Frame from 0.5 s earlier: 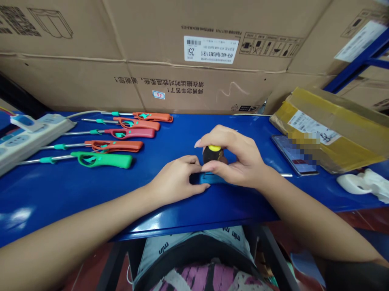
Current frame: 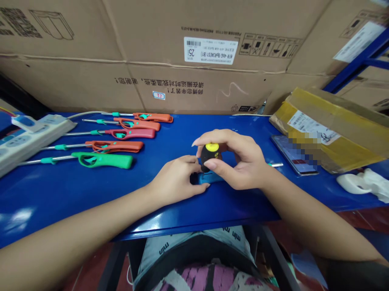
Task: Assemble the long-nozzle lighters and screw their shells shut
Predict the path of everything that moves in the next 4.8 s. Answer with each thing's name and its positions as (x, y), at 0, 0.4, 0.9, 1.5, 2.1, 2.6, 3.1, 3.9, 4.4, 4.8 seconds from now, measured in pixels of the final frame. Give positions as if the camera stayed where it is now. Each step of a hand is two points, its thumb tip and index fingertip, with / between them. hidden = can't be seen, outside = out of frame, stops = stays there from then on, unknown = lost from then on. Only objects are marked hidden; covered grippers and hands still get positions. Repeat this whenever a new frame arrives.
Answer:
black and yellow screwdriver: (210, 155) (209, 154) (231, 118) (205, 119) (194, 117) stops
blue long-nozzle lighter: (218, 177) (218, 176) (219, 170) (221, 176) (213, 175) (199, 156) (197, 151) (199, 154) stops
left hand: (206, 183)/(205, 175) (204, 182)/(203, 176) (190, 180)/(191, 172) (204, 181)/(207, 170) (191, 182)/(200, 172) (184, 162)/(179, 162) (180, 158)/(177, 158) (196, 165)/(186, 155) stops
right hand: (206, 167)/(195, 148) (200, 170)/(198, 150) (240, 101)/(245, 102) (206, 123)/(203, 120) (207, 115)/(199, 110) (226, 150)/(226, 149) (227, 145)/(231, 152) (213, 153)/(217, 155) (212, 152)/(211, 151) (212, 152)/(210, 149)

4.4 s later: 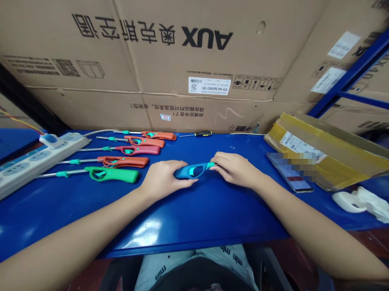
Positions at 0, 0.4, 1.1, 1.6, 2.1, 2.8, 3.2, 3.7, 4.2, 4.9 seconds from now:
blue long-nozzle lighter: (198, 170) (198, 170) (198, 170) (197, 172) (206, 155) (227, 136) (223, 137) (228, 137) stops
green lighter body shell: (113, 174) (113, 174) (113, 174) (113, 174) (113, 174) (113, 174) (121, 175) (118, 174) (180, 183) (244, 217)
metal nozzle tube with wires: (62, 174) (62, 174) (62, 174) (62, 174) (62, 174) (62, 174) (81, 178) (104, 184) (128, 190) (188, 185)
left hand: (197, 180)/(189, 171) (197, 180)/(190, 170) (196, 180)/(191, 168) (196, 182)/(190, 174) (190, 164)/(188, 149) (180, 163)/(179, 168) (139, 169)/(144, 165) (119, 184)/(136, 172) (188, 190)/(192, 178) (237, 217)/(254, 214)
right hand: (211, 168)/(211, 167) (212, 168)/(210, 165) (213, 168)/(214, 167) (208, 171)/(212, 171) (221, 151)/(218, 150) (236, 136)/(232, 135) (226, 142)/(221, 133) (215, 156)/(210, 152) (207, 163)/(201, 163) (205, 186)/(195, 196)

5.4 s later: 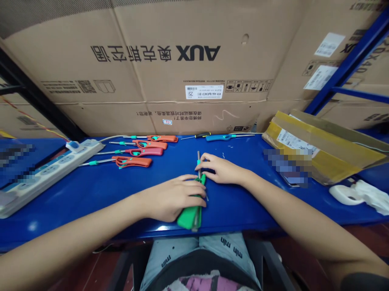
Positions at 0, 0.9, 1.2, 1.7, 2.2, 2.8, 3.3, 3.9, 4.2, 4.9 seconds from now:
green lighter body shell: (192, 209) (193, 179) (202, 177) (205, 179) (203, 179) (205, 180) (205, 184) (203, 180) (206, 187) (206, 187)
green shell cover half: hidden hidden hidden (196, 166) (195, 164) (193, 165) (193, 165) (193, 165) (190, 164) (185, 164)
teal lighter trigger: hidden hidden hidden (207, 176) (206, 177) (210, 170) stops
metal nozzle tube with wires: (199, 164) (221, 163) (231, 171) (223, 172) hidden hidden (222, 175) (222, 174) (221, 174) hidden
left hand: (187, 205)/(207, 208) (188, 189)/(190, 180) (196, 183)/(201, 174) (195, 169)/(197, 166) (196, 181)/(195, 176) (194, 179)/(191, 178) (191, 175)/(193, 173) (189, 176)/(193, 173) (192, 182)/(196, 176) (182, 162)/(185, 160)
right hand: (204, 173)/(196, 172) (218, 167)/(216, 168) (229, 175)/(229, 175) (219, 172)/(221, 172) (210, 179)/(207, 176) (210, 174)/(213, 172) (216, 178)/(222, 177) (219, 174)/(226, 174) (216, 175)/(220, 174) (209, 172)/(210, 171)

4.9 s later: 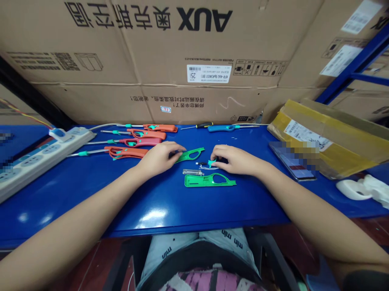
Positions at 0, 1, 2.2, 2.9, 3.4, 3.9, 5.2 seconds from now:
teal lighter trigger: (211, 163) (213, 156) (208, 167) (226, 157) (219, 163) (214, 169) (229, 158)
left hand: (182, 154)/(186, 152) (199, 173)/(200, 168) (204, 170)/(204, 172) (195, 164)/(196, 165) (199, 161)/(199, 162) (204, 165)/(203, 166) (204, 178)/(202, 172)
right hand: (212, 165)/(213, 164) (215, 160)/(214, 156) (210, 173)/(204, 169) (229, 161)/(226, 159) (221, 169)/(217, 165) (216, 178)/(213, 171) (233, 169)/(228, 167)

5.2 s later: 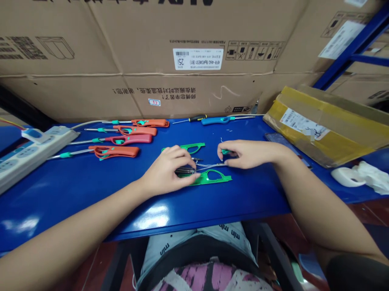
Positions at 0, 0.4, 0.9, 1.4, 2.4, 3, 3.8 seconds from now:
green lighter body shell: (205, 178) (203, 174) (200, 171) (201, 171) (200, 173) stops
teal lighter trigger: (224, 152) (225, 155) (227, 159) (220, 153) (214, 159) (218, 163) (210, 155)
metal nozzle tube with wires: (230, 164) (230, 162) (244, 170) (229, 168) hidden (224, 172) (237, 171)
left hand: (198, 174)/(196, 169) (198, 181)/(196, 172) (197, 178)/(194, 169) (199, 181)/(199, 161) (196, 165)/(196, 166) (198, 165)/(196, 169) (198, 165)/(196, 171)
right hand: (229, 163)/(223, 162) (221, 165)/(223, 163) (224, 175)/(225, 172) (211, 165)/(210, 160) (203, 167)/(205, 166) (216, 173)/(216, 176) (211, 156)/(205, 158)

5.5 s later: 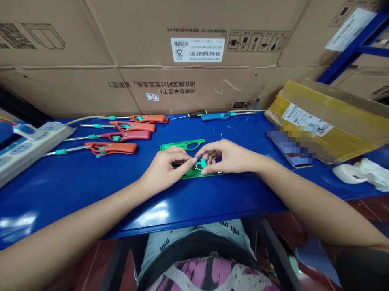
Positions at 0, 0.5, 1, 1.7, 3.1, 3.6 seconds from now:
left hand: (196, 161)/(193, 167) (197, 163)/(194, 169) (197, 162)/(196, 167) (196, 163)/(200, 163) (198, 166)/(200, 169) (197, 167)/(200, 166)
right hand: (203, 175)/(196, 162) (202, 163)/(198, 161) (204, 168)/(204, 165) (203, 168)/(205, 165) (204, 172)/(207, 167) (202, 171)/(205, 168)

